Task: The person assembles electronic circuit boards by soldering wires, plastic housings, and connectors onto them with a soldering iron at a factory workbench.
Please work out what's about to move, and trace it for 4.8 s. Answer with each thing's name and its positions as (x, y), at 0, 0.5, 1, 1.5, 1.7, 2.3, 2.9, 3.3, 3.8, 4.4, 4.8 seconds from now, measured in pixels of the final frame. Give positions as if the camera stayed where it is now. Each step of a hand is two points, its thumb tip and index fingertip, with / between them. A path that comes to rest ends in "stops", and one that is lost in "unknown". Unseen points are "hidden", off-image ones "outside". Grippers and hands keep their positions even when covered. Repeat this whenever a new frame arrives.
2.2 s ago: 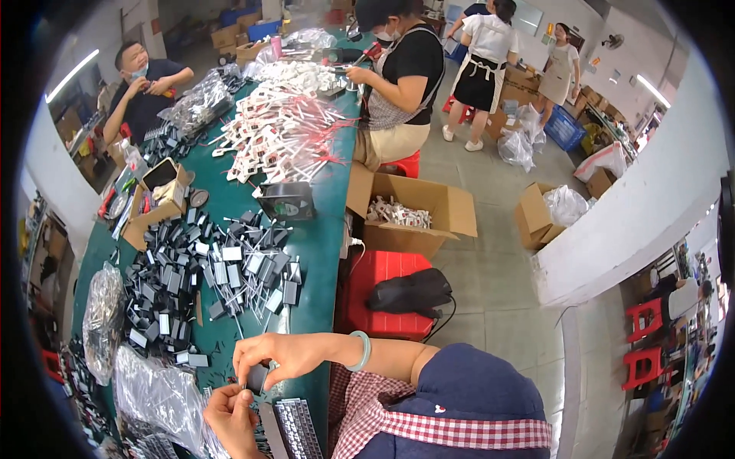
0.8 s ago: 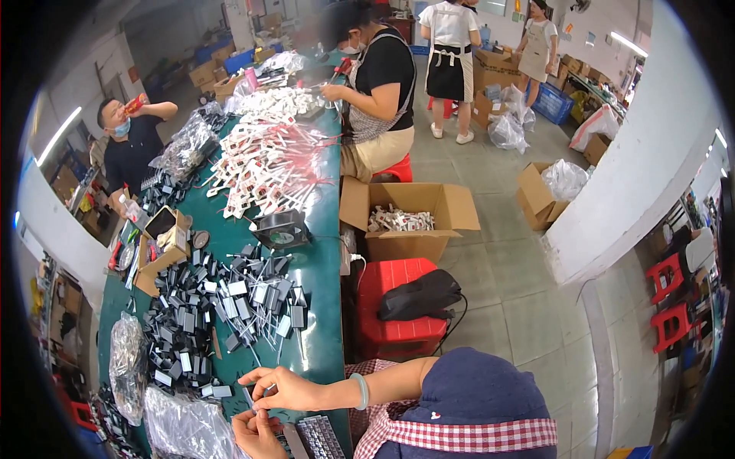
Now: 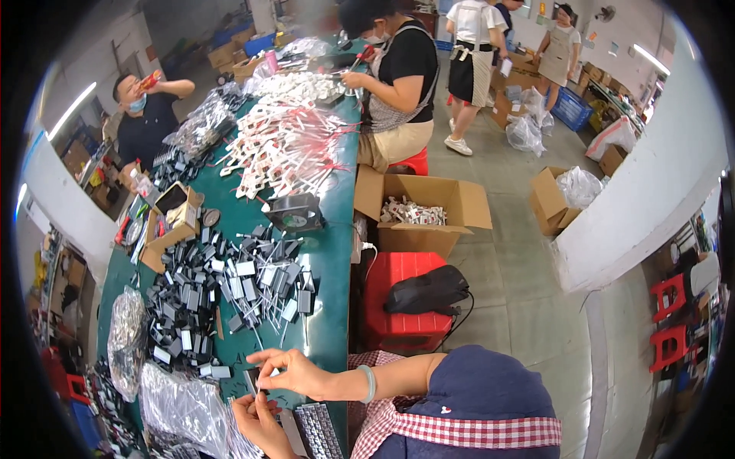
gray plastic housing: (253, 380) (268, 373) (273, 364) (273, 364) (273, 371) (261, 347) (267, 343) (263, 344) (261, 361) (267, 376) (263, 367)
short white wire: (253, 388) (264, 361) (258, 262) hidden hidden hidden hidden hidden hidden hidden hidden
short white wire: hidden hidden hidden hidden hidden (235, 429) (247, 375) (256, 369) (264, 374) (263, 367) (263, 364)
left hand: (256, 392)/(257, 398) (267, 390)/(265, 395) (262, 416)/(255, 419) (253, 429)/(248, 430) (252, 433)/(248, 437) (231, 436)/(224, 433) (251, 391)/(246, 377) (260, 383)/(255, 375) (264, 381)/(266, 378) (274, 382)/(272, 385) (273, 379)/(272, 382)
right hand: (261, 385)/(263, 385) (269, 326)/(267, 327) (254, 276)/(250, 276) (281, 346)/(266, 353) (287, 363)/(268, 371) (267, 345)/(251, 328) (273, 331)/(252, 330) (271, 335)/(253, 328) (270, 359)/(248, 338) (271, 376)/(268, 370) (268, 372)/(270, 372)

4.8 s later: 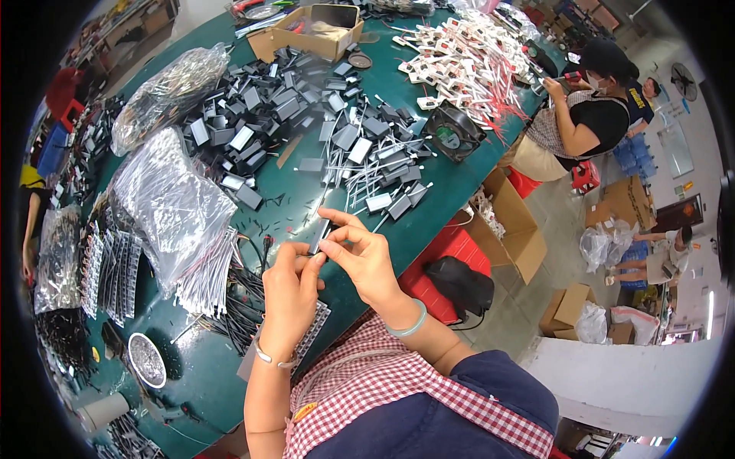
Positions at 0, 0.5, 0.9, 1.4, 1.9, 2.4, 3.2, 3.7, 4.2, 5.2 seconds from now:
gray plastic housing: (320, 236) (388, 211) hidden hidden hidden hidden hidden hidden hidden hidden
short white wire: (322, 233) (397, 173) hidden hidden hidden hidden hidden hidden hidden hidden
dark gray plastic housing: hidden hidden hidden (279, 174) (277, 178) (311, 166) (313, 178) (305, 169) hidden hidden
circuit board strip with wires and housings: hidden hidden (169, 433) (169, 433) (169, 433) (162, 427) (159, 420) outside (211, 419) (271, 326)
left hand: (319, 256)/(311, 257) (304, 266)/(296, 262) (238, 266)/(232, 257) (237, 290)/(226, 282) (240, 277)/(239, 278) (170, 427)/(161, 429) (169, 418)/(161, 423) outside (238, 439)/(202, 430) (289, 336)/(269, 330)
right hand: (323, 246)/(323, 247) (403, 168)/(401, 171) (377, 151)/(377, 143) (271, 184)/(269, 164) (271, 187)/(268, 171) (298, 171)/(294, 156) (303, 182)/(297, 170) (317, 180)/(310, 172) (303, 227)/(293, 220) (297, 299)/(293, 294)

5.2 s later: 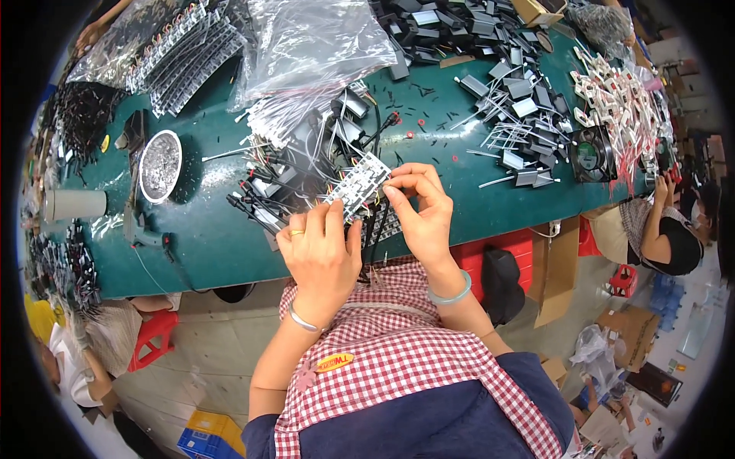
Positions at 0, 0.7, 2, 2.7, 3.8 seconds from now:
green soldering gun: (140, 232) (133, 221) (128, 276) (232, 264) (311, 275)
left hand: (352, 223)/(339, 203) (144, 217)/(130, 229) (125, 269)/(117, 264) (266, 290)/(253, 249) (325, 285)/(315, 269)

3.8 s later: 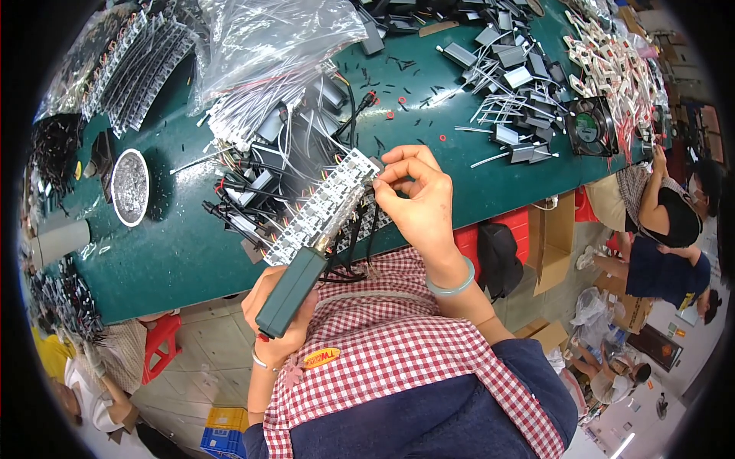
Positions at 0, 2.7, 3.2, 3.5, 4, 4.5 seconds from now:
green soldering gun: (297, 285) (261, 319) (265, 328) (268, 334) (273, 336) (206, 321)
left hand: (314, 291)/(301, 276) (287, 312)/(278, 296) (294, 316)/(283, 304) (295, 317)/(282, 306) (301, 319)/(288, 308) (228, 317)/(241, 299)
right hand: (380, 185)/(383, 180) (381, 181)/(383, 178) (383, 177)/(385, 174) (382, 179)/(385, 174) (368, 196)/(374, 192) (372, 196)/(378, 190)

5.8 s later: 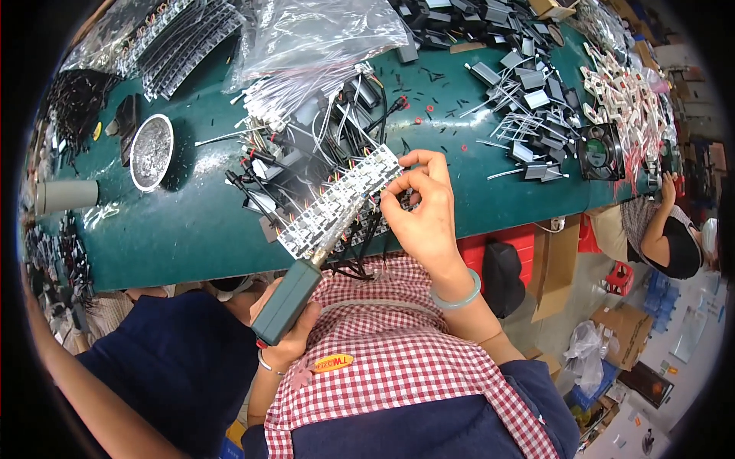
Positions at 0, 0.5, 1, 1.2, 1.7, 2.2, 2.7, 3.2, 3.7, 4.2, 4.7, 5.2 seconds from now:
green soldering gun: (292, 296) (303, 288) (304, 288) (304, 288) (274, 313) (278, 316) (273, 323) (271, 325) (269, 323) (271, 323) (268, 318) (296, 310)
left hand: (315, 305)/(303, 289) (323, 296)/(309, 275) (320, 294)/(310, 280) (319, 294)/(310, 282) (301, 310)/(289, 287) (305, 316)/(293, 298) (302, 320)/(291, 306) (300, 322)/(292, 313) (297, 320)/(287, 310) (300, 321)/(289, 308) (298, 319)/(289, 306) (316, 319)/(293, 298)
right hand: (391, 194)/(395, 193) (391, 197)/(397, 195) (391, 197)/(398, 195) (391, 199)/(398, 196) (390, 199)/(397, 196) (391, 193)/(396, 193) (394, 199)/(397, 195) (376, 212)/(379, 205) (374, 210)/(379, 204) (382, 207)/(387, 201) (370, 204)/(376, 200) (388, 195)/(392, 193)

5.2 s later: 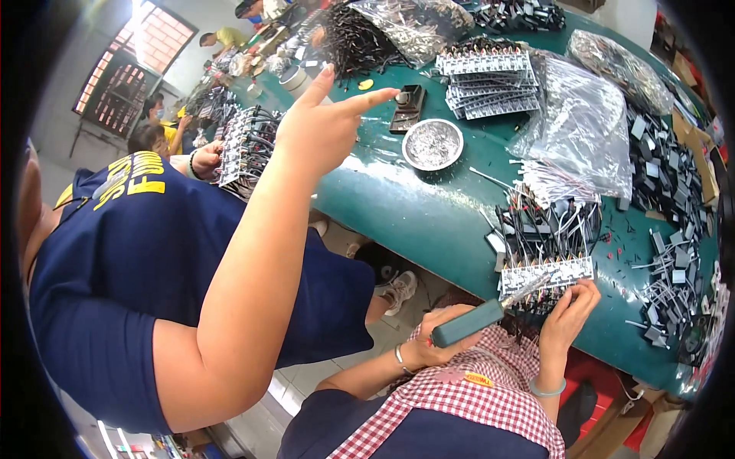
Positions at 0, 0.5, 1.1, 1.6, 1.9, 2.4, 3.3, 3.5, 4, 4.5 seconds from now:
circuit board strip with wires and housings: (547, 277) (549, 275) (548, 270) (550, 265) (547, 265) (547, 260) (539, 261) (548, 269) stops
green soldering gun: (473, 321) (479, 314) (489, 308) (501, 308) (503, 301) (504, 301) (484, 316) (494, 316) (490, 312) (490, 297)
left hand: (480, 337)/(479, 312) (480, 332)/(481, 307) (490, 329)/(490, 305) (501, 330)/(499, 307) (503, 325)/(501, 299) (504, 324)/(502, 303) (490, 333)/(488, 310) (497, 336)/(495, 311) (493, 333)/(492, 309) (494, 317)/(491, 293)
right hand: (571, 291)/(573, 291) (574, 290)/(578, 286) (568, 286)/(569, 289) (570, 281)/(573, 284) (565, 281)/(567, 284) (568, 277)/(568, 278) (560, 277)/(560, 279) (569, 285)/(567, 287) stops

